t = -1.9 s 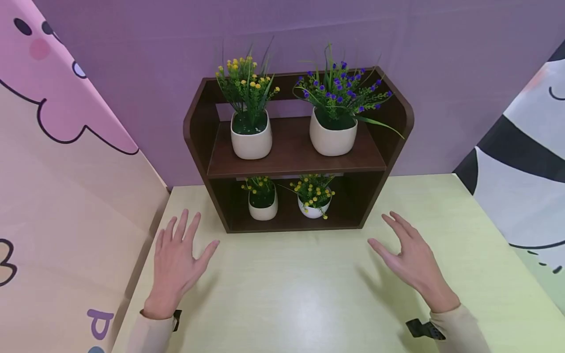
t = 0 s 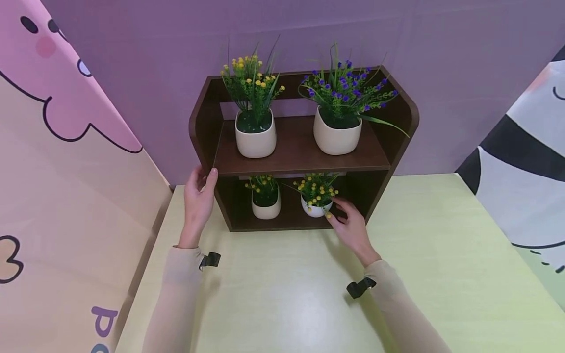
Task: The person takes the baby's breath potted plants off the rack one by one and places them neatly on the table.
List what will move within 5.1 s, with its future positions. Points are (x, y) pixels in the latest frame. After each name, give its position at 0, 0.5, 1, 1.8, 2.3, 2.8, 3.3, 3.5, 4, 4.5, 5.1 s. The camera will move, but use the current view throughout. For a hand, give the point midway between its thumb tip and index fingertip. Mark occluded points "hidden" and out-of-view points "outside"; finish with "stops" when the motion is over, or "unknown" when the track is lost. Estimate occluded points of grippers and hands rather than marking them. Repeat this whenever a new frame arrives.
yellow-flowered plant in round white pot: (316, 196) (317, 197) (317, 196) (323, 203) (335, 211) (347, 224) (372, 230) (388, 229) (426, 227) (453, 234) (465, 241)
right hand: (338, 204) (332, 205) (332, 208) (340, 215) (352, 225) (365, 238) (390, 246) (405, 246) (438, 245) (463, 249) (470, 255)

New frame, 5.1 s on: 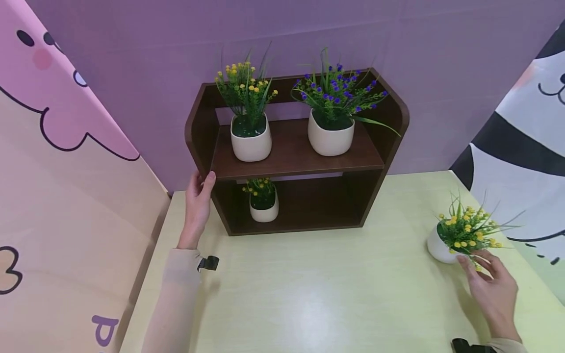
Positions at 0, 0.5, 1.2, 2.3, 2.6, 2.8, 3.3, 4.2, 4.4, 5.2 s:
right hand: (467, 251) (467, 251) (492, 236) (436, 192) (413, 182) (396, 177) (371, 163) (356, 139) (350, 135) (348, 137)

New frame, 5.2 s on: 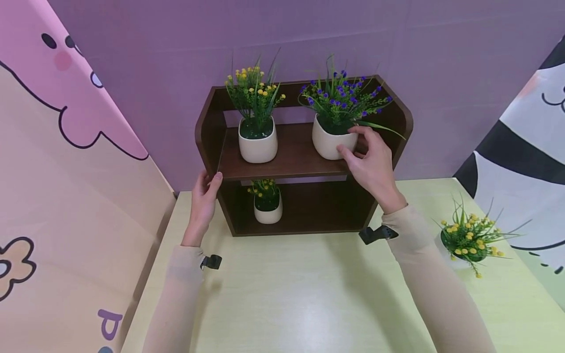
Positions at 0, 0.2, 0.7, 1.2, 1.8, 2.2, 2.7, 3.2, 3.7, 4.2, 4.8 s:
purple-flowered plant in cream pot: (337, 120) (339, 118) (346, 111) (354, 110) (366, 125) (374, 136) (378, 164) (386, 186) (395, 209) (400, 223) (398, 232)
right hand: (353, 142) (354, 142) (362, 135) (370, 137) (381, 153) (390, 164) (397, 190) (405, 212) (410, 235) (415, 247) (412, 253)

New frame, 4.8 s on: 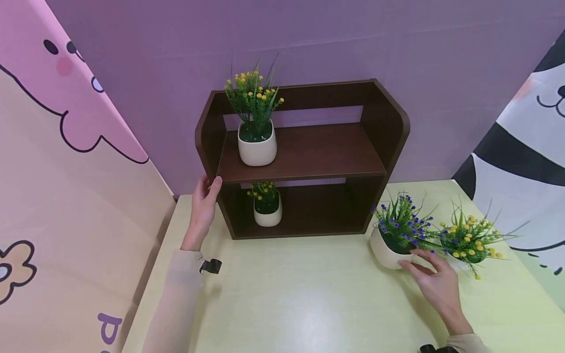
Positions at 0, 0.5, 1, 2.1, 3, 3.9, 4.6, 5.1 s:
left hand: (231, 176) (231, 177) (231, 177) (231, 177) (231, 177) (232, 189) (244, 214) (259, 220)
right hand: (411, 255) (407, 258) (411, 255) (432, 222) (410, 199) (399, 170) (389, 156) (387, 158)

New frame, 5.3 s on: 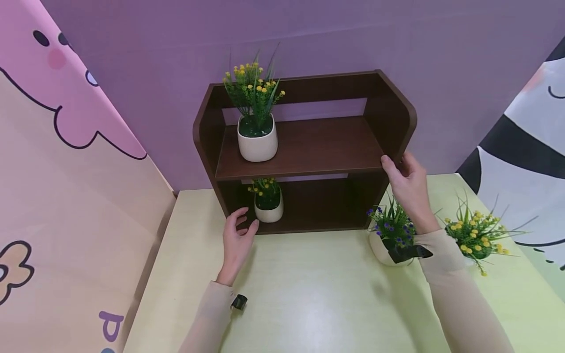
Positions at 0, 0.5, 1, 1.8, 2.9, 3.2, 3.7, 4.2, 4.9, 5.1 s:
short yellow-flowered plant in oval cream pot: (267, 200) (267, 200) (269, 200) (268, 199) (286, 207) (299, 215) (314, 229) (321, 237) stops
left hand: (265, 213) (271, 210) (274, 207) (276, 209) (294, 223) (303, 230) (319, 247) (327, 257) (330, 256) (322, 250)

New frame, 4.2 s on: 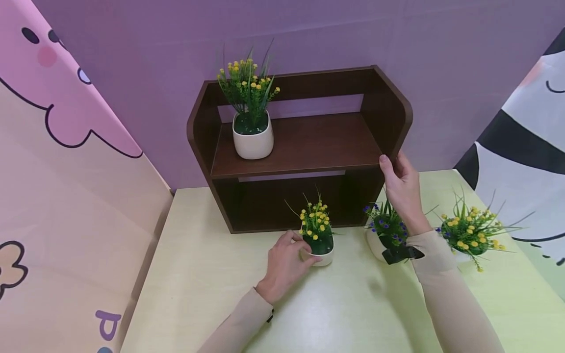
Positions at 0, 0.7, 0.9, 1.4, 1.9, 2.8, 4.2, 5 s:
tall yellow-flowered plant in oval cream pot: (252, 114) (252, 114) (252, 114) (252, 114) (252, 114) (252, 114) (248, 125) (243, 150)
left hand: (325, 254) (327, 253) (319, 248) (304, 228) (290, 195) (260, 140) (261, 156) (255, 187)

